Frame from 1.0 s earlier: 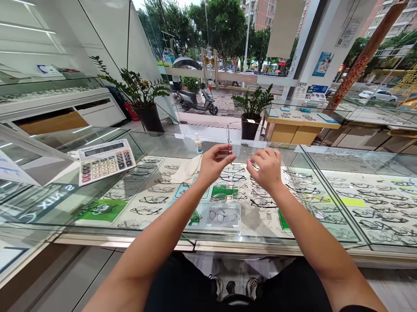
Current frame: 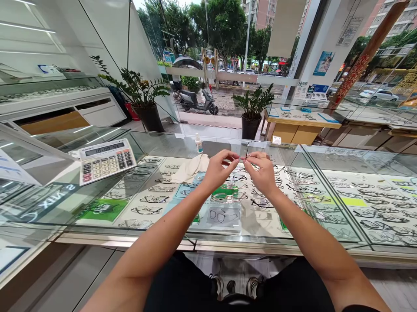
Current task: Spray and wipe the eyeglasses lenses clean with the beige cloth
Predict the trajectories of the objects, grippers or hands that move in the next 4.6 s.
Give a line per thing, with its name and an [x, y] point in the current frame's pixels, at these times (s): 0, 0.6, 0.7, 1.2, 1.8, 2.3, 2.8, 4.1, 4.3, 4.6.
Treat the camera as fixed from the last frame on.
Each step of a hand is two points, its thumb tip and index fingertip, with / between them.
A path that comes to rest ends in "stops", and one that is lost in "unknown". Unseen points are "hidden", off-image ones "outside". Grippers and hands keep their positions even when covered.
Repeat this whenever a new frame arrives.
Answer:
thin-framed eyeglasses: [242, 158] [241, 160] [241, 160] [240, 161] [249, 159] [254, 156] [242, 166] [252, 155] stops
small white spray bottle: [199, 145] [199, 145] [199, 145] [199, 145] [208, 146] [215, 147] [227, 160] [174, 144] [174, 147] [176, 148]
right hand: [245, 161]/[239, 161] [241, 165]/[238, 167] [240, 166]/[238, 167] [240, 166]/[237, 167] [246, 159]/[243, 163] [253, 155]/[247, 160] [242, 163]/[238, 168] [251, 155]/[245, 157] stops

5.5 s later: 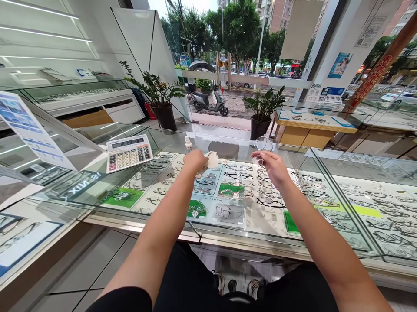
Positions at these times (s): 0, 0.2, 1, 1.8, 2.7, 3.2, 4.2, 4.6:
thin-framed eyeglasses: [259, 153] [260, 153] [259, 154] [275, 108] [262, 110] [274, 104] stops
beige cleaning cloth: [208, 161] [209, 161] [210, 162] hidden [257, 130] [259, 129] [270, 134] [266, 135]
left hand: [206, 161]/[203, 161] [204, 152]/[201, 155] [207, 143]/[204, 146] [232, 130]/[240, 116] [254, 117]/[252, 122] [264, 113]/[255, 124] [278, 118]/[267, 122] [278, 120]/[267, 120]
right hand: [259, 153]/[253, 155] [260, 153]/[254, 155] [256, 152]/[250, 155] [277, 108]/[269, 110] [264, 115]/[253, 117] [268, 110]/[259, 112] [283, 104]/[270, 108] [278, 108]/[268, 109]

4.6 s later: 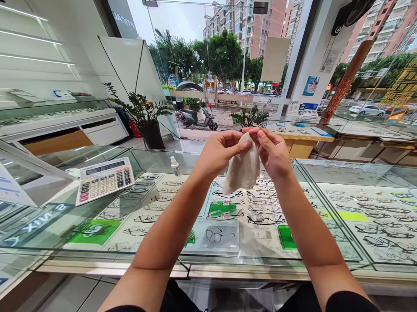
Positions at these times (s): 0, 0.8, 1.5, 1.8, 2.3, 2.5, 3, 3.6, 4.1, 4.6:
thin-framed eyeglasses: [255, 128] [255, 132] [253, 134] [252, 137] [251, 138] [251, 136] [249, 132] [246, 131] stops
beige cleaning cloth: [243, 166] [252, 162] [245, 157] [241, 156] [238, 153] [239, 155] [240, 158] [236, 158] [235, 158] [233, 159]
left hand: [257, 144]/[249, 142] [264, 147]/[259, 135] [249, 130]/[248, 143] [254, 134]/[247, 137] [252, 131]/[243, 135] [253, 132]/[246, 136] [254, 135]/[246, 139] [254, 137]/[240, 142] [250, 136]/[238, 142] [245, 139]/[237, 143]
right hand: [257, 133]/[249, 133] [261, 130]/[253, 131] [259, 132]/[259, 133] [258, 136]/[260, 137] [253, 137]/[254, 138] [253, 137]/[251, 139] [250, 139]/[247, 139] [248, 140]/[243, 141] stops

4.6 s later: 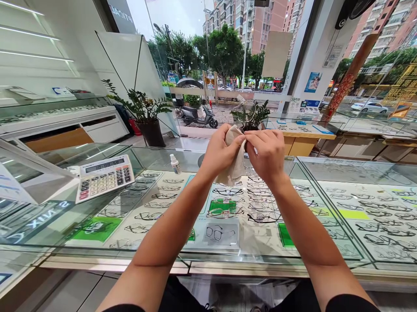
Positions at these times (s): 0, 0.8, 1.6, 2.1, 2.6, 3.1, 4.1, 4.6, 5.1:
thin-framed eyeglasses: [244, 128] [245, 129] [255, 128] [257, 130] [259, 131] [247, 144] [249, 141] [247, 144] [244, 147]
beige cleaning cloth: [233, 157] [236, 156] [243, 160] [248, 164] [231, 154] [226, 154] [242, 150] [234, 154] [222, 151]
left hand: [245, 136]/[237, 140] [244, 136]/[238, 141] [258, 139]/[251, 140] [255, 133]/[249, 147] [238, 124]/[231, 139] [237, 120]/[235, 138] [249, 137]/[242, 127] [245, 132]/[240, 136] [225, 114]/[215, 136]
right hand: [247, 137]/[242, 141] [247, 137]/[243, 141] [253, 129]/[250, 130] [256, 130]/[255, 134] [263, 126]/[262, 130] [248, 140]/[248, 146] [248, 140]/[252, 147] [246, 144]/[250, 151] [246, 141]/[248, 148]

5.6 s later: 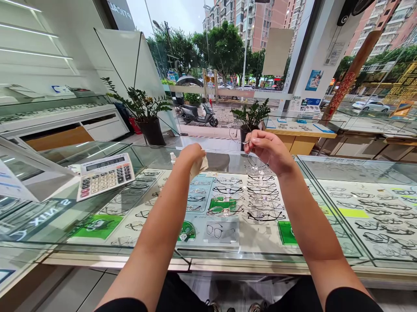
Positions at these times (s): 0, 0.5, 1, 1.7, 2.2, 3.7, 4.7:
thin-framed eyeglasses: [246, 146] [248, 145] [250, 144] [246, 114] [249, 119] [248, 118] [251, 127]
beige cleaning cloth: [199, 166] [198, 178] [198, 178] hidden hidden hidden hidden
left hand: [208, 155]/[202, 156] [214, 134]/[210, 128] [250, 154]/[247, 126] [239, 127]/[215, 94] [247, 129]/[220, 106] [243, 124]/[221, 104] [243, 120]/[247, 134]
right hand: [250, 139]/[253, 147] [253, 137]/[255, 146] [256, 141]/[260, 150] [284, 117]/[277, 117] [289, 112]/[277, 120] [285, 111]/[273, 112] [251, 138]/[249, 132]

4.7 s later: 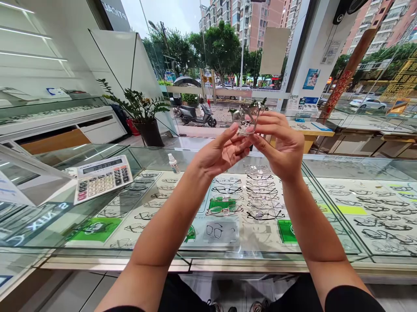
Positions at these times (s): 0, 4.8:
right hand: [247, 137]/[246, 131] [293, 263]/[289, 263]

